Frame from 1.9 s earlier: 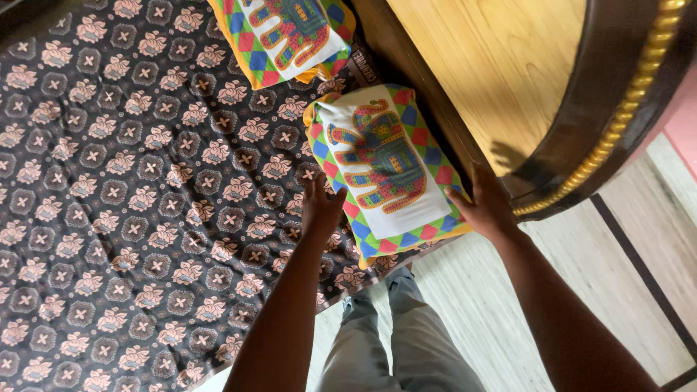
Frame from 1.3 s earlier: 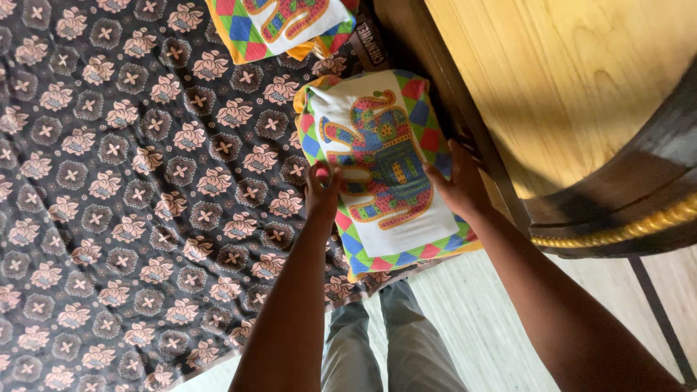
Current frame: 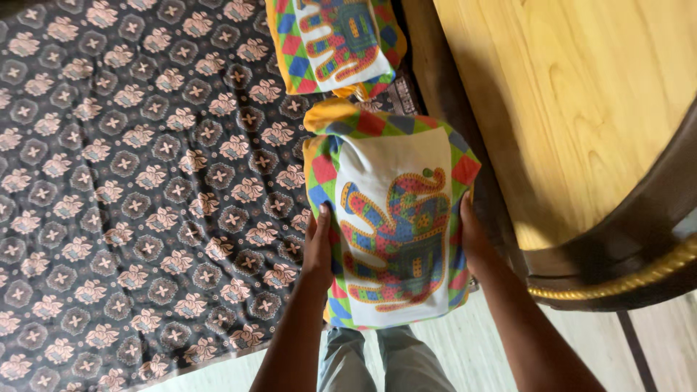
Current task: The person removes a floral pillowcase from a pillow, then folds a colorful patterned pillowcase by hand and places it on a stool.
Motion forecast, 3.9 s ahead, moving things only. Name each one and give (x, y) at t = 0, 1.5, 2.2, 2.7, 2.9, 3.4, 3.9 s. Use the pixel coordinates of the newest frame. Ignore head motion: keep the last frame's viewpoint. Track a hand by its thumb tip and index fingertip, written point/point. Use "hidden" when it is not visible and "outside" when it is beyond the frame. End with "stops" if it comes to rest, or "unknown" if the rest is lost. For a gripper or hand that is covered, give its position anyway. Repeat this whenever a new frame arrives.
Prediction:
colorful elephant-print pillowcase: (390, 218) outside outside outside outside outside outside
left hand: (322, 208)/(329, 199) outside outside outside outside outside outside
right hand: (465, 197)/(439, 196) outside/(74, 370) outside outside outside outside outside

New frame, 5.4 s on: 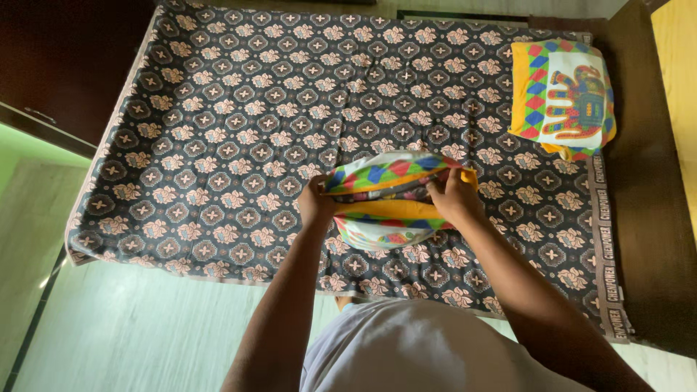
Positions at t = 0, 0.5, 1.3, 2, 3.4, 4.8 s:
colorful elephant-print pillowcase: (390, 204) (382, 209) (391, 228) (399, 241) (403, 242) (402, 270)
grey floral pillow: (387, 195) (384, 190) (392, 203) (402, 213) (407, 206) (409, 232)
left hand: (329, 194)/(328, 178) (325, 184)/(327, 188) (344, 199)/(350, 195) (339, 192)/(352, 200) (341, 206)/(341, 222) (343, 224)/(354, 222)
right hand: (427, 180)/(452, 171) (435, 171)/(436, 182) (448, 178)/(438, 185) (453, 186)/(445, 194) (477, 199)/(463, 196) (451, 220)/(441, 212)

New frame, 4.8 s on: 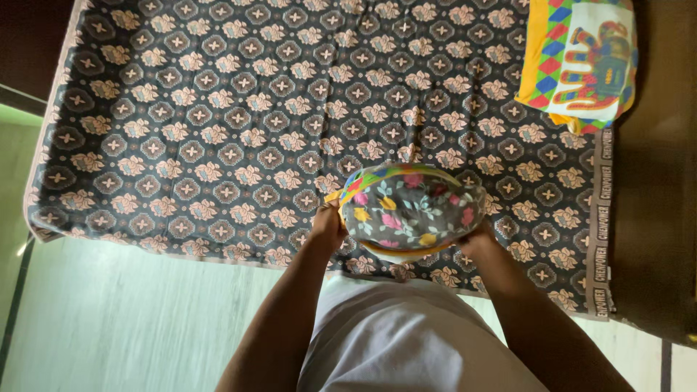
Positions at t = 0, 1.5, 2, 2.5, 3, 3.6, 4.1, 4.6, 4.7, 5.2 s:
colorful elephant-print pillowcase: (401, 253) (392, 219) (394, 222) (377, 241) (397, 250) (405, 285) (389, 271) (402, 265) (402, 261) (411, 262)
grey floral pillow: (409, 211) (405, 172) (407, 170) (424, 202) (434, 218) (446, 235) (403, 226) (363, 221) (357, 215) (358, 238)
left hand: (336, 201)/(349, 198) (340, 149)/(342, 162) (337, 151)/(336, 156) (352, 169)/(355, 173) (348, 177)/(351, 185) (390, 236)/(362, 188) (366, 222)/(350, 202) (444, 238)/(443, 185) (439, 228)/(440, 187) (442, 220)/(426, 221)
right hand: (457, 201)/(446, 192) (449, 140)/(438, 142) (470, 123)/(474, 120) (373, 202)/(374, 180) (408, 176)/(416, 165) (432, 200)/(439, 187) (435, 231)/(461, 193) (450, 199)/(436, 202) (454, 196)/(434, 202) (439, 216)/(435, 209)

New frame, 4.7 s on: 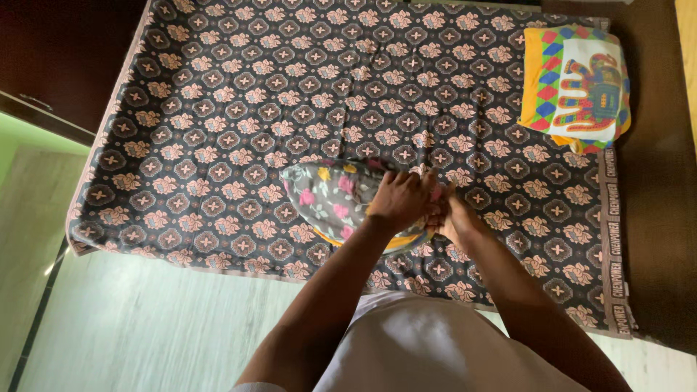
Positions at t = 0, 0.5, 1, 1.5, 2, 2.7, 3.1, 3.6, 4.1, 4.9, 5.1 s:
colorful elephant-print pillowcase: (399, 242) (409, 247) (433, 234) (403, 240) (377, 241) (377, 241) (393, 216) (412, 208) (378, 219) (389, 268) (389, 268)
grey floral pillow: (357, 200) (355, 210) (359, 212) (348, 206) (404, 205) (459, 207) (499, 197) (514, 198) (532, 199) (456, 227) (413, 214)
left hand: (433, 211)/(432, 173) (430, 191)/(417, 194) (420, 184)/(406, 186) (432, 188)/(424, 180) (363, 220)/(349, 178) (380, 175)/(381, 155) (334, 203)/(324, 216) (313, 199)/(313, 212) (313, 205)/(298, 209) (413, 221)/(395, 203) (374, 215)/(358, 198)
right hand: (447, 187)/(430, 196) (436, 213)/(432, 207) (450, 197)/(459, 192) (402, 201)/(407, 192) (446, 199)/(456, 189) (422, 188)/(433, 169) (482, 169)/(502, 142) unknown

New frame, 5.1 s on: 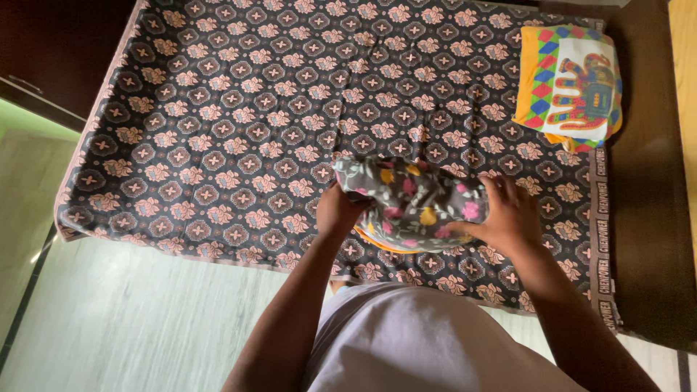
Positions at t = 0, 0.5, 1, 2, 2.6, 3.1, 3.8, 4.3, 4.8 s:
colorful elephant-print pillowcase: (381, 244) (381, 244) (446, 204) (454, 197) (444, 217) (442, 207) (419, 245) stops
grey floral pillow: (412, 203) (370, 191) (346, 195) (320, 181) (333, 193) (324, 193) (353, 219) (408, 211) (429, 208)
left hand: (373, 203)/(357, 186) (433, 227)/(431, 164) (391, 189)/(384, 165) (297, 138)/(285, 122) (367, 151)/(360, 134) (356, 156)/(347, 132) (422, 228)/(406, 203) (365, 233)/(353, 202) (402, 214)/(405, 177)
right hand: (450, 228)/(483, 178) (440, 195)/(445, 192) (455, 214)/(458, 186) (508, 193)/(507, 196) (455, 201)/(450, 188) (480, 208)/(480, 217) (416, 222)/(421, 209) (475, 193)/(485, 181) (422, 209)/(419, 187)

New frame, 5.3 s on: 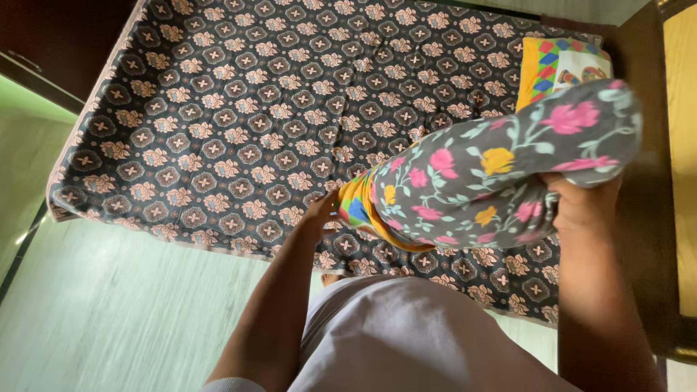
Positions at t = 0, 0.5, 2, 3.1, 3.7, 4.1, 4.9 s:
colorful elephant-print pillowcase: (362, 209) (371, 203) (402, 253) (456, 205) (428, 247) (402, 242) hidden
grey floral pillow: (495, 174) (537, 182) (396, 202) (347, 176) (330, 181) (316, 179) (382, 179)
left hand: (336, 192)/(339, 200) (334, 180)/(333, 189) (363, 193)/(332, 165) (381, 178)/(374, 120) (331, 148)/(318, 104) (354, 162)/(345, 113) (307, 85)/(317, 92)
right hand: (538, 165)/(571, 128) (642, 161)/(663, 143) (438, 244)/(456, 208) (474, 209)/(472, 200) (481, 246)/(482, 248) (439, 241)/(445, 227) (487, 203)/(455, 195)

